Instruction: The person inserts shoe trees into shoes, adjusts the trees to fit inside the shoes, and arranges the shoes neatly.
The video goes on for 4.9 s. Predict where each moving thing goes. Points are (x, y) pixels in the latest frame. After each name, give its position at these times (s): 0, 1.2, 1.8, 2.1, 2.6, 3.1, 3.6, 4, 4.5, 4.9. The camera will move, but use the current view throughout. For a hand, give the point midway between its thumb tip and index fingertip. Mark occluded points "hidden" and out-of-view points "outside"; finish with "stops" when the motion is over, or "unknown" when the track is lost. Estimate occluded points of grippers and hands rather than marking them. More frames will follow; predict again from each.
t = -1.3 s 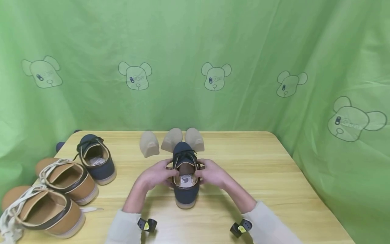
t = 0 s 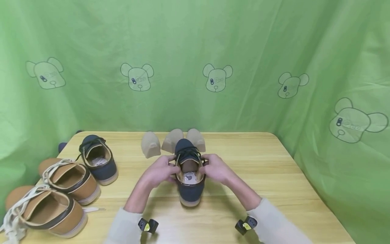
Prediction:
navy lace-up shoe: (190, 172) (235, 160) (232, 161) (232, 161) (233, 160) (242, 156) (251, 152) stops
left hand: (189, 163) (234, 153) (234, 154) (238, 158) (239, 163) (250, 158) (258, 154) stops
right hand: (209, 165) (253, 153) (250, 154) (251, 158) (252, 161) (264, 156) (273, 152) stops

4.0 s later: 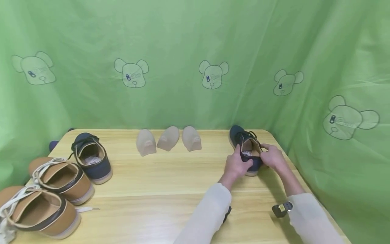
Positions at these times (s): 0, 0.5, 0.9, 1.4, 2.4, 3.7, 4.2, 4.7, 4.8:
left hand: (254, 151) (253, 152) (253, 153) (245, 161) (188, 148) (91, 135) (96, 146) unknown
right hand: (270, 148) (269, 148) (270, 148) (269, 148) (233, 138) (150, 142) (135, 149) (132, 153) (131, 153)

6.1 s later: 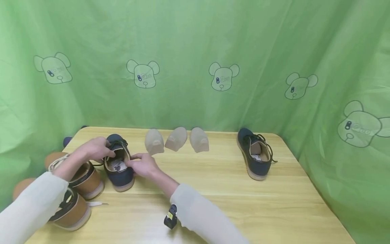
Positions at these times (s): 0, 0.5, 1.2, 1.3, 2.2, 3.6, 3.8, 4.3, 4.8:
navy lace-up shoe: (119, 163) (127, 168) (141, 175) (141, 175) (141, 175) (164, 157) (174, 157) (187, 165) (190, 173)
left hand: (123, 155) (132, 161) (146, 167) (146, 166) (144, 173) (166, 147) (176, 148) (187, 155) (189, 161)
right hand: (138, 160) (148, 166) (161, 176) (161, 175) (159, 167) (184, 149) (194, 149) (207, 156) (209, 163)

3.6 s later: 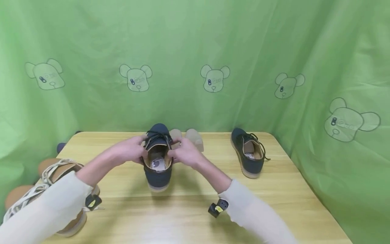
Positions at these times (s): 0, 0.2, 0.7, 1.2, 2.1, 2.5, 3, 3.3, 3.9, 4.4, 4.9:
navy lace-up shoe: (158, 158) (168, 158) (182, 166) (184, 173) stops
left hand: (160, 149) (170, 149) (181, 156) (184, 162) (188, 163) (193, 164) (197, 170) stops
right hand: (178, 150) (188, 149) (201, 157) (204, 163) (205, 167) (205, 168) (205, 168) (205, 168) (205, 168) (204, 168) (208, 161)

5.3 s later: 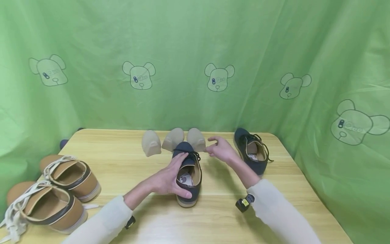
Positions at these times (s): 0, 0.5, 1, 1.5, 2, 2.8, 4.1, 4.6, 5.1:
right hand: (215, 144) (214, 134) (210, 137) (209, 140) (209, 141) (213, 141) (216, 139) (218, 137) (220, 141)

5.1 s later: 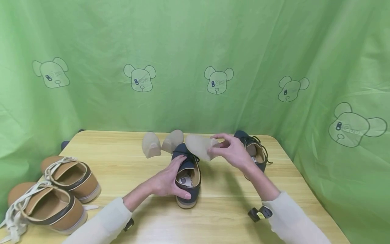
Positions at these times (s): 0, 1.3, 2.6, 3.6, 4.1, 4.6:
beige shoe tree: (200, 146) (202, 169) (194, 174) (187, 173) stops
right hand: (219, 143) (222, 158) (206, 166) (196, 168) stops

